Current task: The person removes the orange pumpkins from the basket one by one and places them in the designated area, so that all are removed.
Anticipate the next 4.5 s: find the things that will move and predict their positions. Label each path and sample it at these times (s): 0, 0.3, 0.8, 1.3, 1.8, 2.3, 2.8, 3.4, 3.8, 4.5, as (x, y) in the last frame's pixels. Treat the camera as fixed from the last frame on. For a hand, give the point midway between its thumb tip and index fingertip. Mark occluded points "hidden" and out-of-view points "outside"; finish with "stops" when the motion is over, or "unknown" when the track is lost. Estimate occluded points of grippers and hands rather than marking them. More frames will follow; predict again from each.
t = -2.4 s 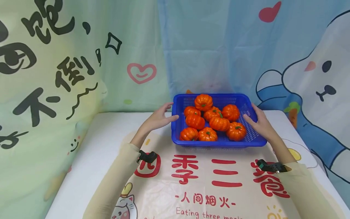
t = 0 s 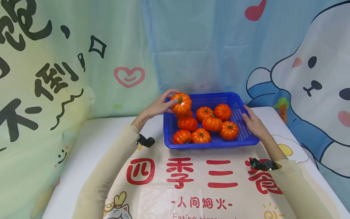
small orange pumpkin: (181, 103) (155, 113) (129, 132) (102, 130) (99, 132) stops
left hand: (183, 97) (157, 107) (133, 131) (109, 128) (104, 131) (103, 128) (128, 139) (152, 150) (162, 151) (185, 129)

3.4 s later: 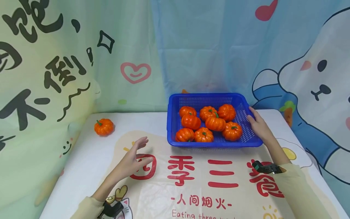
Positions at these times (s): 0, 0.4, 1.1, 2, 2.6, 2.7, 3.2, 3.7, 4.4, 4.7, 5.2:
small orange pumpkin: (191, 122) (191, 122) (191, 122) (193, 123) (187, 133) (178, 140) (148, 143) (131, 123) (129, 125) stops
left hand: (155, 146) (165, 149) (189, 127) (196, 123) (191, 128) (182, 135) (152, 141) (136, 123) (135, 125) (135, 122) (154, 129)

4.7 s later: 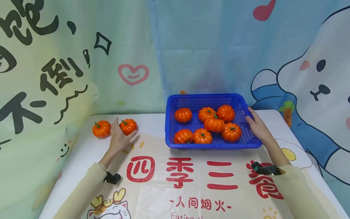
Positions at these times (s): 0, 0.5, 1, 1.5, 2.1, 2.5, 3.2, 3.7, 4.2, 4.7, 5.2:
small orange pumpkin: (207, 114) (207, 114) (207, 114) (207, 114) (207, 114) (207, 114) (209, 113) (209, 114) (210, 114) (210, 110) (185, 100)
left hand: (133, 124) (152, 130) (162, 126) (168, 124) (198, 102) (209, 106) (212, 112) (212, 114) (212, 114) (213, 109) (187, 100)

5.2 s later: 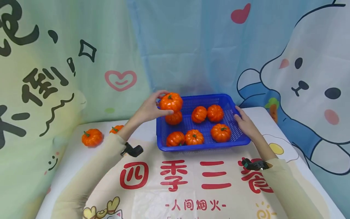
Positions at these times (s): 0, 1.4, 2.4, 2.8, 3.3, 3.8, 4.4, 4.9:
small orange pumpkin: (171, 103) (145, 130) stops
left hand: (176, 103) (150, 129) (157, 134) (166, 116) (181, 109) (180, 111) (186, 114) (178, 110)

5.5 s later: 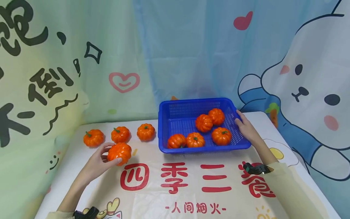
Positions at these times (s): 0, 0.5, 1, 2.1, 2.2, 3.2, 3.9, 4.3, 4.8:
small orange pumpkin: (119, 153) (101, 153) (87, 155) (86, 154) (86, 154) (86, 153) (81, 152) (78, 152) (78, 153)
left hand: (125, 150) (107, 150) (93, 152) (91, 151) (90, 150) (91, 151) (90, 149) (86, 146) (84, 148)

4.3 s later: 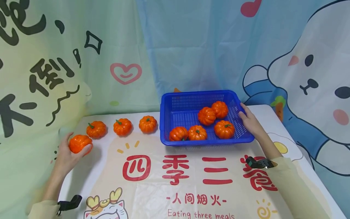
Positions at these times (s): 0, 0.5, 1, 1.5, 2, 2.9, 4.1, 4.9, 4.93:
small orange pumpkin: (80, 144) (80, 145) (83, 146) (91, 148) stops
small orange pumpkin: (179, 134) (179, 134) (179, 134) (179, 134) (179, 134) (179, 134) (180, 132) (161, 157) (161, 157)
left hand: (89, 138) (87, 140) (89, 144) (97, 146) (99, 142) (152, 141) (188, 132) (167, 154) (166, 155)

